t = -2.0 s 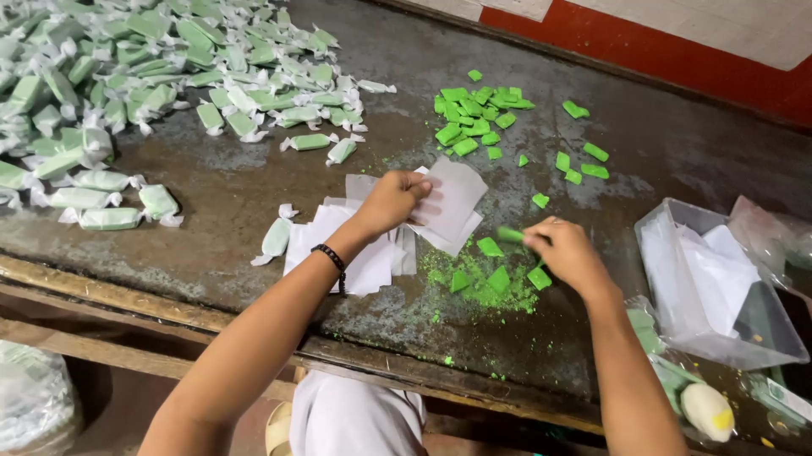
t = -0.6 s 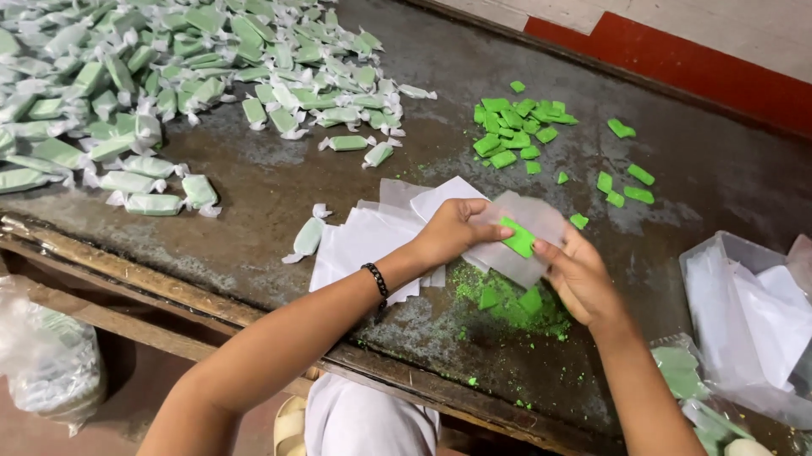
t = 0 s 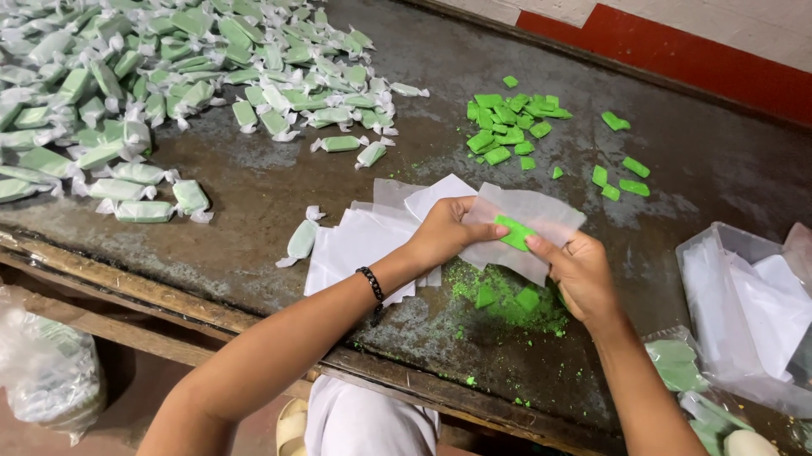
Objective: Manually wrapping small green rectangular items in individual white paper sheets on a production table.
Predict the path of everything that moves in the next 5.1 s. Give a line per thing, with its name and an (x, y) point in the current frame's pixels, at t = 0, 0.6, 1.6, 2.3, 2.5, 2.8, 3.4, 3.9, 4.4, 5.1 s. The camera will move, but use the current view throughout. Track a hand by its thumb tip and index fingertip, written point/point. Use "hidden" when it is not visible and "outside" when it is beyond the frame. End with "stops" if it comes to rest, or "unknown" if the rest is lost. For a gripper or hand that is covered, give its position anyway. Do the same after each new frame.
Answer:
green rectangular candy: (514, 233) (536, 229) (521, 255) (539, 234) (544, 252) hidden hidden hidden hidden hidden
white wrapping paper sheet: (521, 232) (540, 226) (525, 250) (539, 234) (544, 252) hidden hidden hidden hidden hidden
handful of broken green candy pieces: (506, 298) (506, 298) (506, 298) (506, 298) (506, 298) (506, 298) (492, 283) (481, 270) (480, 266) (398, 159)
left hand: (512, 232)/(510, 218) (470, 202)/(483, 146) (518, 250)/(520, 242) (514, 232)/(513, 244) (526, 269)/(517, 266) (442, 143)/(415, 104) (499, 257)/(502, 251) (478, 214)/(504, 251) (469, 219)/(500, 248) (368, 141)/(401, 138)
right hand: (527, 234)/(528, 225) (546, 236)/(549, 224) (535, 250)/(532, 237) (569, 226)/(577, 228) (565, 229)/(579, 231) (543, 237)/(540, 238) (548, 313)/(540, 293) (535, 290)/(531, 263) (552, 212)/(551, 210) (539, 141)/(549, 138)

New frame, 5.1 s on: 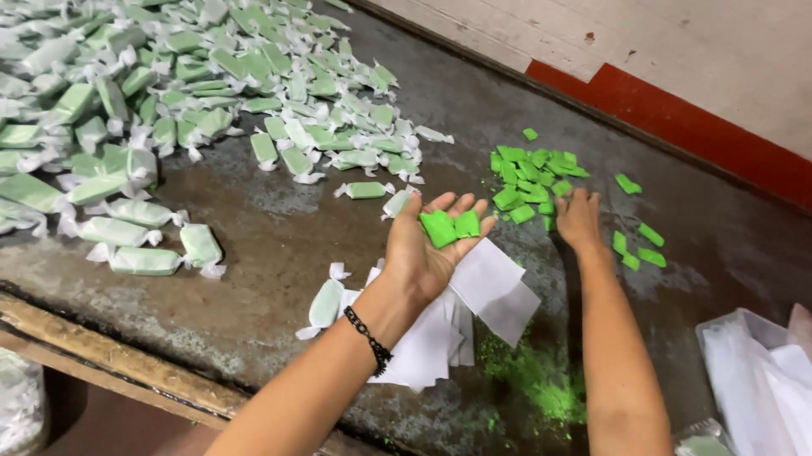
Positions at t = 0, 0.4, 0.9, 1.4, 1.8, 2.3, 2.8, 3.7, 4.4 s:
handful of broken green candy pieces: (449, 227) (455, 222) (448, 227) (286, 389) outside hidden hidden hidden hidden
handful of small green candy scraps: hidden (574, 229) (634, 324) outside hidden hidden hidden hidden hidden
large bunch of green candies: (523, 184) (523, 184) (523, 184) (523, 184) (523, 184) (523, 184) (523, 184) (526, 190) (585, 318)
left hand: (413, 199)/(449, 200) (418, 193)/(455, 195) (406, 196)/(437, 199) (266, 343)/(287, 325) outside (370, 441)/(366, 441) outside (529, 297)/(522, 286) (494, 310)/(498, 281)
right hand: (561, 200)/(570, 197) (565, 234)/(577, 236) (653, 290)/(633, 303) outside outside outside outside (494, 148)/(515, 141) (690, 405)/(704, 374)

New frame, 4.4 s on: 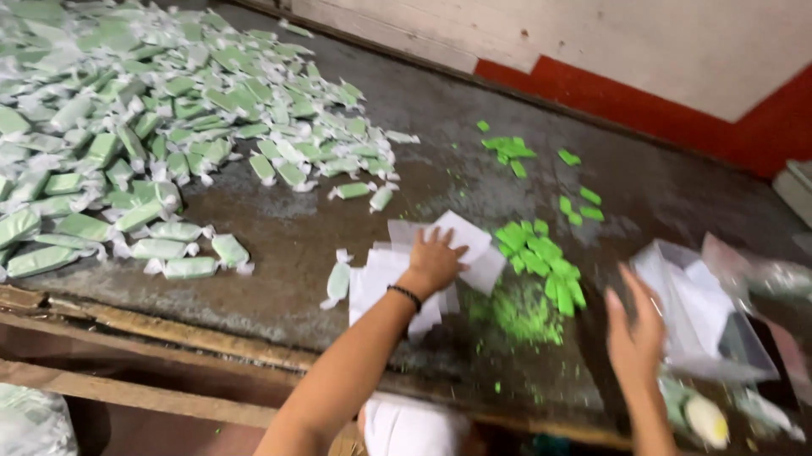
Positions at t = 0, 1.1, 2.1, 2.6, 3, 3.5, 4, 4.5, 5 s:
small bunch of green candies: (510, 151) (510, 151) (510, 151) (510, 151) (504, 161) (531, 174) (535, 208) (546, 262) (522, 259)
left hand: (467, 265)/(468, 242) (475, 348)/(459, 325) (523, 302)/(528, 292) (535, 210)/(530, 184) (494, 124)/(474, 116) (551, 149)/(546, 133) (560, 179)/(552, 172) (566, 223)/(561, 225) (497, 206)/(501, 204)
right hand: (609, 297)/(616, 274) (668, 396)/(662, 402) unknown

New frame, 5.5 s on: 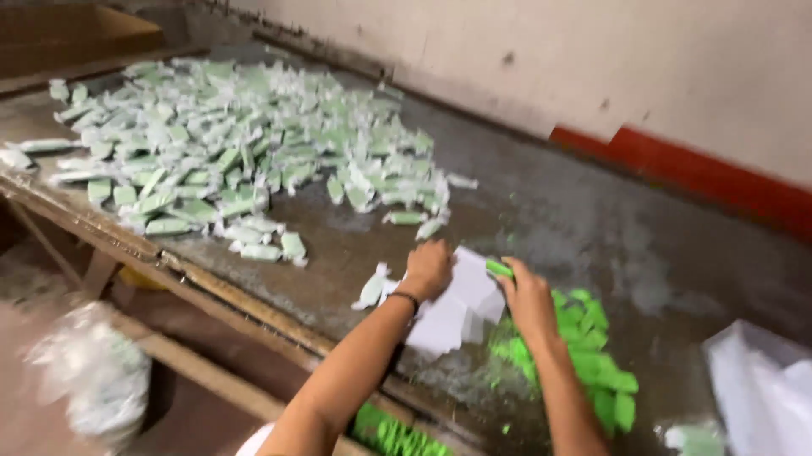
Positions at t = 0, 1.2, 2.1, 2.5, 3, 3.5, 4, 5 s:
green rectangular candy: (500, 269) (489, 268) (501, 247) (489, 248) (506, 259) (509, 262) (505, 264) (528, 268)
white wrapping paper sheet: (469, 279) (479, 260) (490, 247) (493, 250) (512, 259) (519, 262) (515, 258) (532, 270)
left hand: (460, 261)/(443, 258) (455, 243)/(452, 241) (493, 246)/(492, 232) (481, 244)/(478, 239) (498, 251)/(498, 243) (500, 251)/(503, 235) (510, 257)/(503, 251) (513, 271)/(513, 263)
right hand: (505, 275)/(510, 258) (498, 275)/(501, 268) (520, 264)/(537, 245) (512, 265)/(516, 263) (529, 261)/(539, 263) (516, 263)/(522, 259) (546, 265)/(523, 256) (533, 277)/(542, 269)

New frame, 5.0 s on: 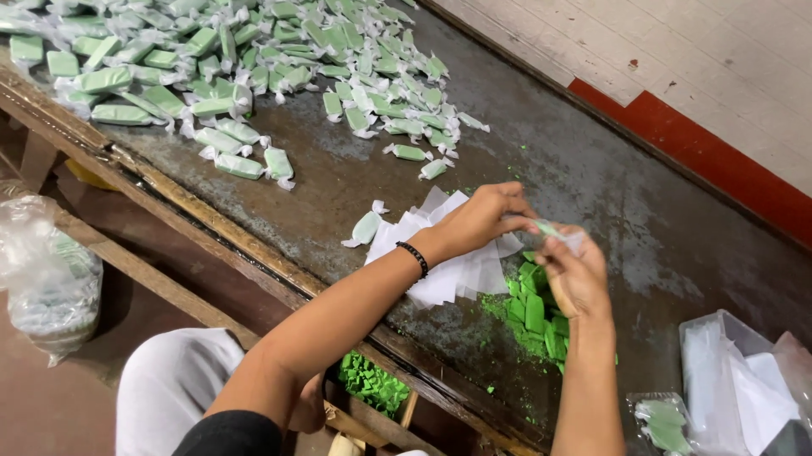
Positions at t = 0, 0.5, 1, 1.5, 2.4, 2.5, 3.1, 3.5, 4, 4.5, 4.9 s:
green rectangular candy: hidden hidden hidden (519, 243) (529, 217) (540, 217) (534, 221) (536, 229) (527, 224) (544, 241) (550, 227)
white wrapping paper sheet: hidden hidden hidden (509, 238) (530, 220) (539, 217) (538, 222) (541, 234) (531, 223) (540, 237) (548, 226)
left hand: (536, 232)/(536, 222) (536, 219)/(531, 227) (488, 155)/(473, 146) (508, 226)/(505, 220) (522, 175)/(527, 170) (515, 173)/(520, 143) (534, 214)/(539, 191) (528, 233)/(536, 217) (523, 198)/(523, 184) (536, 242)/(539, 224) (533, 230)/(541, 214)
right hand: (550, 240)/(561, 233) (583, 228)/(583, 235) (550, 262)/(552, 248) (533, 242)/(538, 233) (535, 227)/(543, 219) (546, 229)/(551, 223) (536, 226)/(547, 213) (542, 235)/(545, 226) (542, 232)/(573, 196) (557, 235)/(559, 231) (570, 230)/(571, 230)

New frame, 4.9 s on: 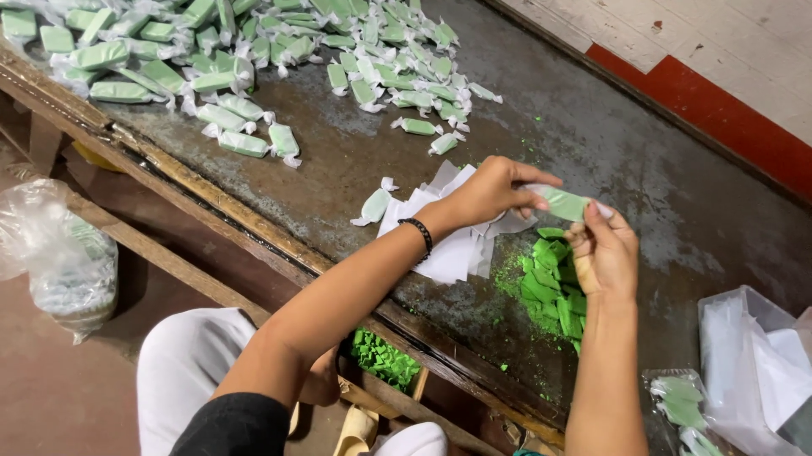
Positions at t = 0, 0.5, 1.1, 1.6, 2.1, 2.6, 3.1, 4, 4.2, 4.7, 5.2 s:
green rectangular candy: (566, 205) (573, 238) hidden hidden hidden hidden hidden hidden hidden hidden hidden
white wrapping paper sheet: (563, 204) (573, 238) hidden hidden hidden hidden hidden hidden hidden hidden hidden
green rectangular candy: hidden hidden hidden (537, 210) (535, 203) (548, 202) (532, 209) (550, 211) (557, 207) (572, 217) hidden
white wrapping paper sheet: hidden hidden hidden (526, 208) (536, 198) (551, 203) (543, 211) (553, 211) (557, 207) (572, 217) hidden
left hand: (548, 208)/(556, 192) (553, 248)/(553, 246) (440, 182)/(432, 169) (513, 178)/(515, 182) (535, 201)/(535, 156) (517, 176)/(538, 133) (539, 195)/(536, 187) (544, 219)/(544, 206) (543, 209)/(551, 194) (558, 210)/(545, 219) (477, 172)/(467, 146)
right hand: (587, 207)/(588, 208) (584, 220)/(600, 228) (555, 251)/(558, 246) (559, 212)/(559, 208) (545, 213)/(582, 179) (557, 213)/(567, 202) (588, 207)/(559, 195) (566, 216)/(567, 211) (582, 211)/(580, 207) (605, 205)/(608, 217) (551, 222)/(568, 204)

